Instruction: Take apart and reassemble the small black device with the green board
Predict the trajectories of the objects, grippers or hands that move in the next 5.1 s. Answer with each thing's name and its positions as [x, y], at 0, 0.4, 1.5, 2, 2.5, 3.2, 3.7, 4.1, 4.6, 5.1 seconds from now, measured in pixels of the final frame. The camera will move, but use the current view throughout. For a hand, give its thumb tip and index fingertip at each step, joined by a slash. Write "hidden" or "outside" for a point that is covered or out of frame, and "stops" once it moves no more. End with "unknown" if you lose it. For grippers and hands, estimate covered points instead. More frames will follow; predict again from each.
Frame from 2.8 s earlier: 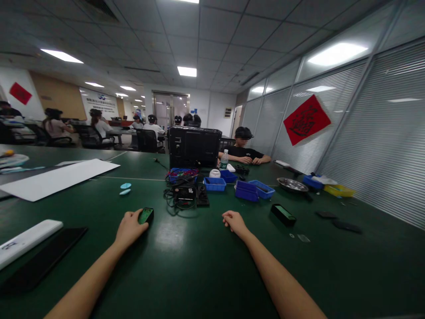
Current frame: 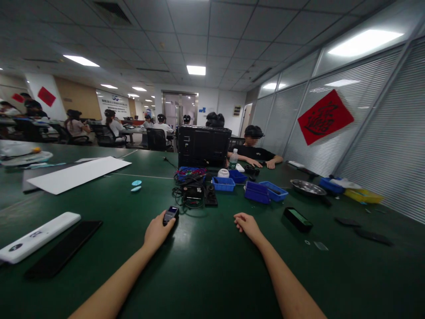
small black device casing: [171, 216] [197, 218] [210, 221] [214, 219] [244, 216] [258, 202] [222, 222] [225, 226] stops
left hand: [173, 218]/[166, 211] [201, 222]/[195, 213] [202, 230]/[208, 221] [209, 239]/[215, 231] [211, 242]/[216, 235] [211, 243]/[216, 235] [220, 232]/[223, 228] [224, 240]/[228, 233] [222, 239]/[226, 232] [221, 237]/[225, 230]
right hand: [237, 219]/[234, 218] [237, 219]/[234, 218] [208, 231]/[216, 214] [215, 231]/[219, 214] [241, 226]/[248, 214] [256, 207]/[262, 201] [229, 220]/[225, 224] [244, 217]/[247, 210] [254, 217]/[255, 215] [251, 218]/[256, 213]

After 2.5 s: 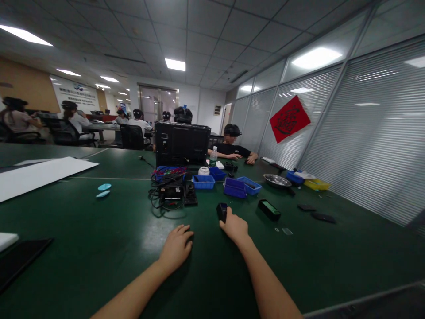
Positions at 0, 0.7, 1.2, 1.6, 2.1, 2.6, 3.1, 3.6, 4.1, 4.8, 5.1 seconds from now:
small black device casing: [222, 212] [234, 198] [201, 220] [203, 225] [203, 225] [204, 225] [205, 225] [205, 226] [200, 229] [203, 232] [203, 232]
green circuit board with display: hidden [224, 214] [224, 214] [223, 211] [229, 211] [232, 211] [230, 211] [230, 211] [213, 220] [217, 208] [207, 218]
left hand: [190, 242]/[195, 234] [190, 243]/[195, 235] [199, 230]/[202, 226] [203, 239]/[207, 231] [201, 238]/[205, 231] [200, 236]/[204, 228] [199, 237]/[205, 230] [200, 239]/[207, 232] [196, 237]/[192, 213] stops
right hand: [220, 222]/[227, 210] [233, 202]/[239, 196] [208, 218]/[204, 222] [223, 213]/[226, 206] [232, 212]/[233, 210] [230, 213]/[234, 208] [235, 209]/[235, 211] [229, 214]/[234, 209] [215, 227]/[211, 215] [221, 215]/[220, 207] [214, 223]/[210, 213]

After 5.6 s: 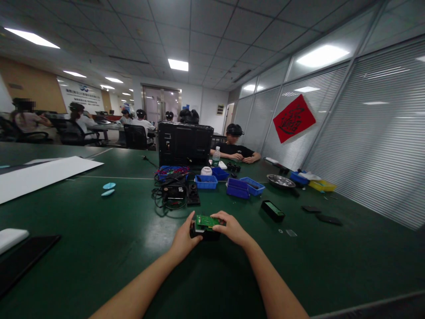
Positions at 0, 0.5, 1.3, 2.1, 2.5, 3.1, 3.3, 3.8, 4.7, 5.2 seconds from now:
small black device casing: [205, 234] [205, 232] [204, 229] [204, 225] [200, 227] [198, 221] [195, 222] [193, 220] [189, 217] [179, 222]
green circuit board with display: [207, 222] [205, 225] [204, 225] [204, 223] [200, 225] [195, 220] hidden hidden hidden hidden
left hand: [199, 237]/[194, 212] [198, 237]/[194, 212] [194, 233]/[193, 214] [198, 240]/[201, 218] [202, 238]/[199, 223] [194, 226]/[195, 219] [189, 222]/[191, 219] [191, 227]/[188, 211] [189, 227]/[186, 209] [179, 231]/[177, 213]
right hand: [214, 228]/[210, 218] [212, 229]/[208, 218] [212, 230]/[210, 224] [207, 223]/[208, 219] [208, 219]/[205, 222] [209, 220]/[206, 220] [209, 222]/[206, 220] [210, 222]/[207, 221] [211, 222]/[208, 220] [217, 219]/[214, 219]

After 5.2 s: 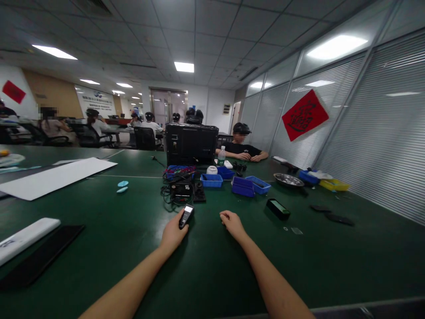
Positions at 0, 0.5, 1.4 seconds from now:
small black device casing: [186, 217] [158, 214] [126, 209]
left hand: [186, 226]/[184, 209] [159, 221]/[153, 207] [128, 212]/[112, 207]

